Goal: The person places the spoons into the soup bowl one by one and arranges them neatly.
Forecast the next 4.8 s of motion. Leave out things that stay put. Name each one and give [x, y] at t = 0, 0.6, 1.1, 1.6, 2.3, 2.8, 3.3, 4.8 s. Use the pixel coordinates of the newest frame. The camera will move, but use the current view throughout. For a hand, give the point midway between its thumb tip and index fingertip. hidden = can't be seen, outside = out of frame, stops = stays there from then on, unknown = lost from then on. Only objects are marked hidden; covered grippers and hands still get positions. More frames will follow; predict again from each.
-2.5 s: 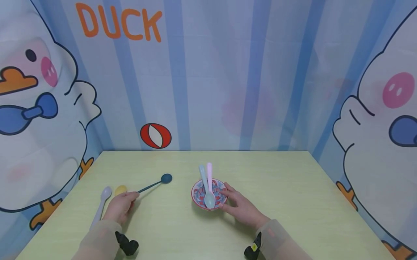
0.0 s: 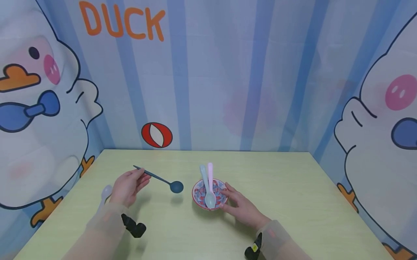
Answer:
dark teal long spoon: [160, 179] [171, 172] [181, 170] [191, 172] [201, 181] [202, 183] stops
left hand: [148, 165] [161, 156] [173, 153] [185, 154] [196, 160] [197, 163] [197, 166] [195, 171]

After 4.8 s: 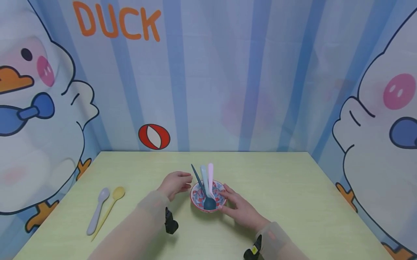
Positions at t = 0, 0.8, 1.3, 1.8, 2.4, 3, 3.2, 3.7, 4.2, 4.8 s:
left hand: [193, 173] [174, 174] [159, 179] [145, 183] [127, 188] [118, 197] [116, 201] [115, 210] [116, 210] [121, 207]

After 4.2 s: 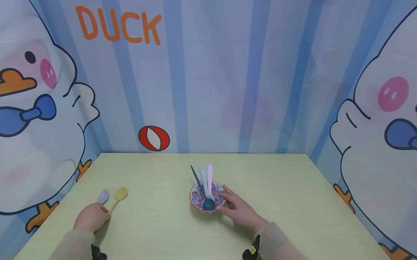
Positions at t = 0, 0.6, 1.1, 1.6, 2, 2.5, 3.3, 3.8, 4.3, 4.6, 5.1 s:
yellow long spoon: [111, 211] [116, 210] [116, 209] [117, 209] [121, 207] [124, 204] [125, 201] [127, 200] [126, 199] [126, 198] [130, 196]

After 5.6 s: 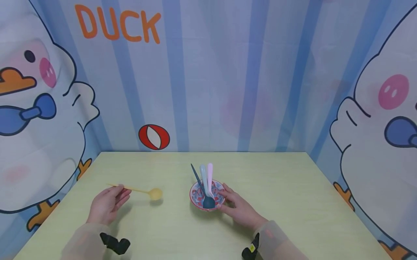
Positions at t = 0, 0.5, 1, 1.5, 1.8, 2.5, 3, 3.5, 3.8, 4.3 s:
yellow long spoon: [136, 190] [142, 185] [153, 179] [165, 177] [173, 179] [187, 185] [192, 189] [194, 191] [197, 191] [200, 190]
left hand: [128, 179] [134, 173] [144, 168] [155, 166] [163, 167] [178, 171] [184, 174] [187, 174] [190, 174] [194, 174]

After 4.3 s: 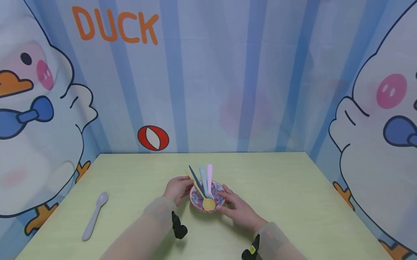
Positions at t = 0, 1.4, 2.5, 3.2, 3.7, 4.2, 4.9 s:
left hand: [193, 175] [161, 179] [128, 187] [109, 193] [101, 198] [102, 208] [104, 212]

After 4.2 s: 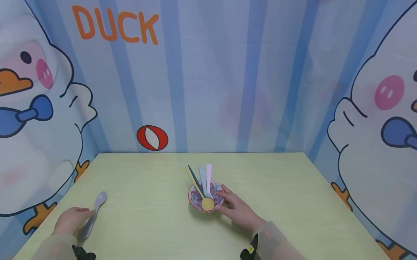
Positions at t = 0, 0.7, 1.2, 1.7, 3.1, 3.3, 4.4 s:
lavender plastic spoon: [94, 214] [95, 214] [97, 213] [98, 212] [108, 203] [108, 199] [113, 196]

